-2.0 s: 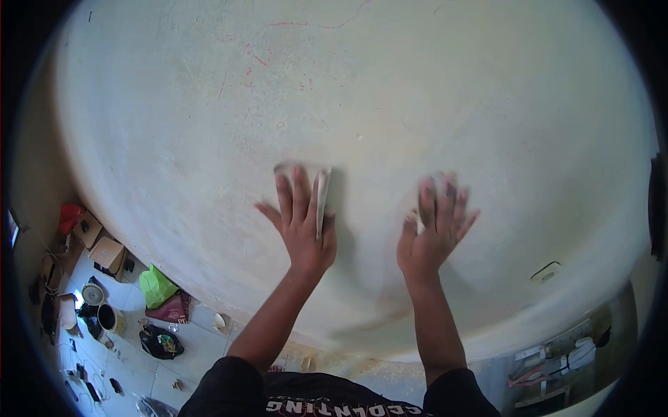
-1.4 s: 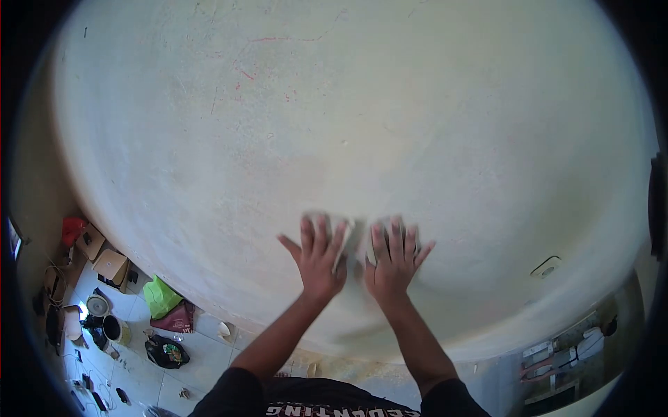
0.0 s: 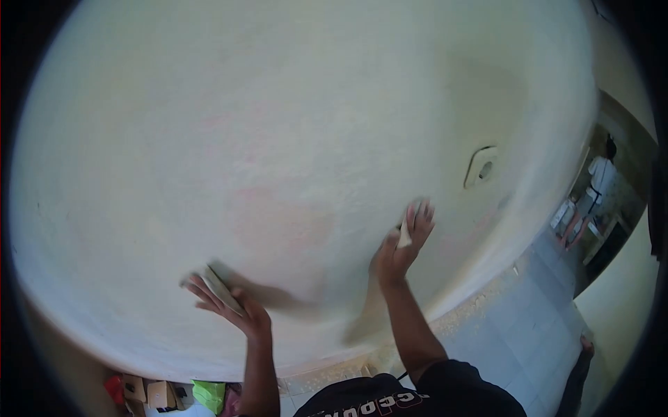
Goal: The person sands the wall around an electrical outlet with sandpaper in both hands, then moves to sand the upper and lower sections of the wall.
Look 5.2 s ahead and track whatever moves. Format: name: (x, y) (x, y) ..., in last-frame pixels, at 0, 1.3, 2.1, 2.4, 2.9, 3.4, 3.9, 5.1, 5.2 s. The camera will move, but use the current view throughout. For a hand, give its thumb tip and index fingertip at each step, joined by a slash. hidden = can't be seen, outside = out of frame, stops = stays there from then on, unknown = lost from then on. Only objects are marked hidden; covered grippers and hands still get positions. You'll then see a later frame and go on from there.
folded gray sandpaper: (219, 287) (418, 234) (439, 237) (470, 223) (457, 220) (461, 212) (463, 212) (456, 224) (463, 214)
folded gray sandpaper: (408, 230) (461, 225) (485, 213) (495, 210) (524, 147) (503, 134) stops
left hand: (235, 290)/(197, 276) (431, 235)/(400, 231) (451, 237)/(421, 231) (478, 222)/(459, 220) (465, 225)/(457, 211) (461, 230)/(468, 205) (469, 228)/(472, 203) (458, 241)/(460, 217) (466, 231)/(467, 207)
right hand: (381, 233)/(399, 207) (450, 233)/(451, 217) (478, 223)/(484, 203) (489, 219)/(491, 203) (519, 158)/(519, 143) (501, 147)/(493, 139) stops

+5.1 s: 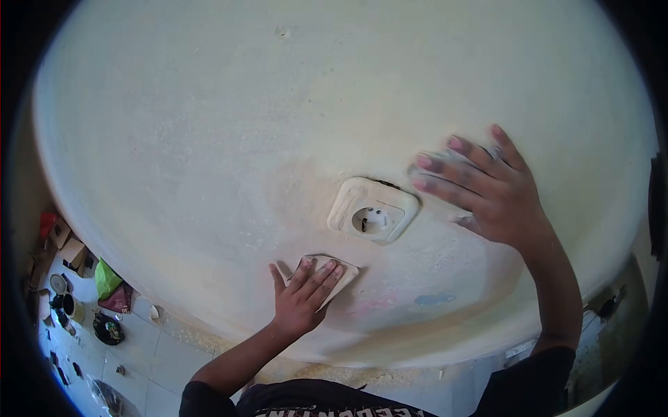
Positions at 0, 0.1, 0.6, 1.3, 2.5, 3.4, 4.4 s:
folded gray sandpaper: (331, 274) (349, 270) (349, 258) (359, 259) (285, 252) (293, 194) (301, 192)
folded gray sandpaper: (455, 175) (442, 172) (397, 159) (403, 163) (455, 197) (417, 252) (407, 256)
left hand: (324, 296)/(337, 269) (342, 293)/(354, 265) (344, 286)/(355, 253) (355, 292)/(362, 256) (296, 274)/(289, 240) (311, 220)/(296, 168) (309, 216)/(307, 173)
right hand: (442, 215)/(416, 172) (435, 214)/(405, 174) (405, 206)/(371, 169) (415, 209)/(381, 173) (432, 225)/(425, 184) (390, 259)/(405, 230) (381, 265)/(393, 235)

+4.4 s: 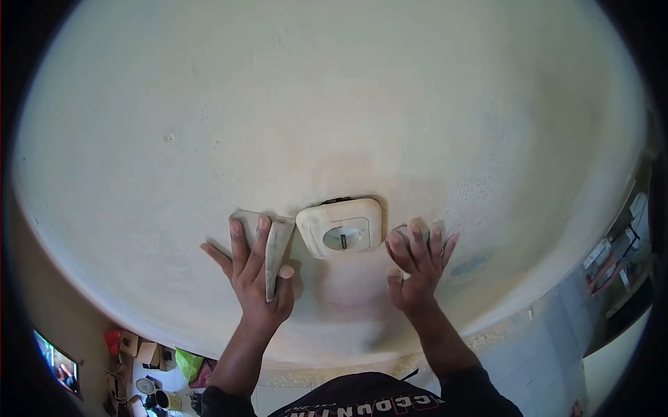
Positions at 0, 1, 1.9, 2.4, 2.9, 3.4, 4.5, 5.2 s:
folded gray sandpaper: (271, 243) (273, 246) (275, 234) (273, 204) (268, 250) (273, 247) (344, 297) (401, 293)
folded gray sandpaper: (409, 248) (414, 231) (413, 237) (410, 206) (413, 248) (421, 238) (436, 266) (492, 271)
left hand: (287, 261)/(270, 224) (286, 265)/(276, 232) (287, 253)/(269, 208) (285, 225)/(267, 179) (287, 264)/(262, 222) (291, 259)/(266, 219) (364, 299)/(322, 288) (419, 292)/(385, 295)
right hand: (387, 267)/(385, 234) (392, 257)/(386, 223) (387, 255)/(383, 225) (385, 236)/(382, 198) (385, 267)/(385, 235) (395, 258)/(393, 228) (425, 273)/(427, 254) (481, 279)/(482, 263)

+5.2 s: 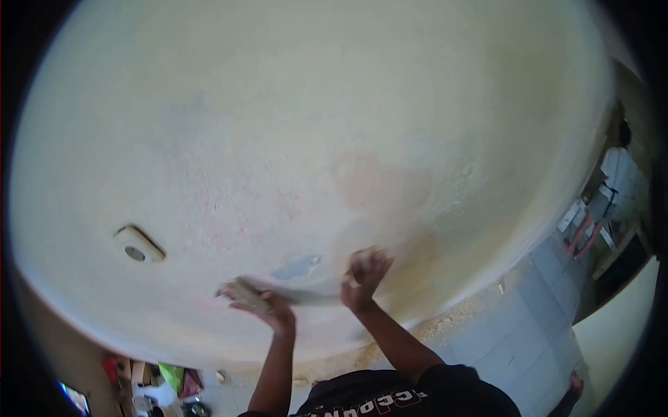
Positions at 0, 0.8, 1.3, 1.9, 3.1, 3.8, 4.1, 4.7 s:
folded gray sandpaper: (244, 294) (247, 305) (186, 308) (134, 301) (91, 296) (92, 293) (100, 298) (101, 303)
folded gray sandpaper: (361, 268) (328, 292) (252, 296) (194, 285) (131, 296) (118, 284) (116, 285) (119, 293)
left hand: (264, 293)/(229, 295) (264, 306)/(233, 298) (197, 312)/(176, 300) (147, 302)/(131, 295) (97, 299)/(88, 289) (100, 298)/(91, 286) (103, 300)/(95, 287) (105, 306)/(98, 295)
right hand: (342, 278)/(349, 259) (310, 302)/(314, 286) (237, 304)/(243, 285) (186, 293)/(184, 279) (127, 294)/(123, 280) (118, 289)/(109, 275) (118, 292)/(107, 277) (120, 299)/(111, 283)

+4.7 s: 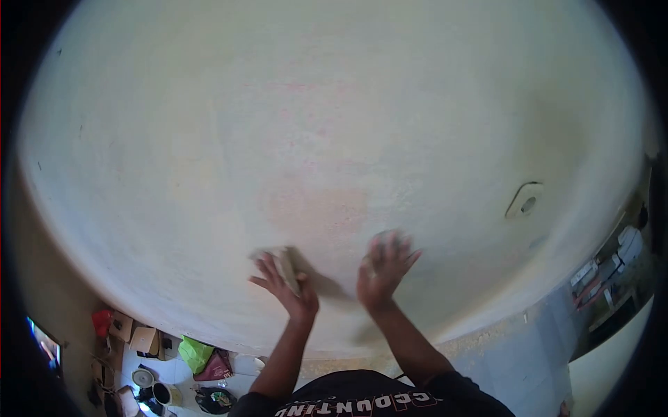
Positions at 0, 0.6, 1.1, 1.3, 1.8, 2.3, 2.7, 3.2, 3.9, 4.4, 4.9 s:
folded gray sandpaper: (283, 267) (219, 263) (173, 264) (198, 260) (196, 269) (195, 271) (207, 262) (200, 276) (183, 281) (182, 293) (181, 283)
folded gray sandpaper: (382, 252) (258, 224) (159, 194) (176, 231) (131, 188) (167, 223) (167, 223) (112, 186) (111, 217) (80, 147) (95, 146)
left hand: (303, 272)/(270, 253) (234, 265)/(210, 254) (184, 261)/(171, 255) (211, 262)/(192, 254) (206, 271)/(189, 262) (205, 271)/(189, 263) (220, 265)/(196, 257) (211, 276)/(190, 275) (190, 279)/(175, 285) (190, 288)/(189, 296) (188, 280)/(188, 290)
right hand: (362, 261)/(371, 235) (271, 237)/(238, 220) (169, 208)/(149, 199) (186, 241)/(169, 237) (147, 203)/(124, 197) (181, 236)/(157, 239) (182, 232)/(158, 236) (128, 201)/(104, 199) (119, 224)/(103, 223) (87, 155)/(72, 149) (108, 161)/(87, 150)

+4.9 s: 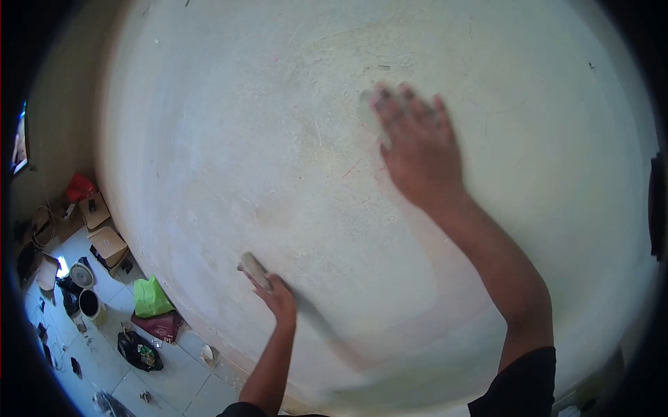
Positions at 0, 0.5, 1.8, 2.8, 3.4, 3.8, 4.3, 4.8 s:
folded gray sandpaper: (254, 270) (313, 268) (357, 236) (358, 241) (383, 250) (431, 240) (554, 96) (596, 94)
folded gray sandpaper: (392, 113) (398, 145) (499, 81) (567, 134) (614, 156) (625, 169) (637, 197) (631, 187)
left hand: (271, 275)/(252, 279) (323, 273)/(289, 258) (370, 247)/(341, 220) (376, 257)/(344, 229) (398, 265)/(371, 235) (439, 255)/(425, 220) (552, 124)/(555, 86) (598, 120)/(603, 93)
right hand: (386, 141)/(376, 99) (406, 168)/(390, 126) (499, 102)/(502, 64) (558, 144)/(574, 117) (608, 164)/(621, 150) (620, 174)/(632, 165) (629, 196)/(639, 192) (623, 188)/(634, 177)

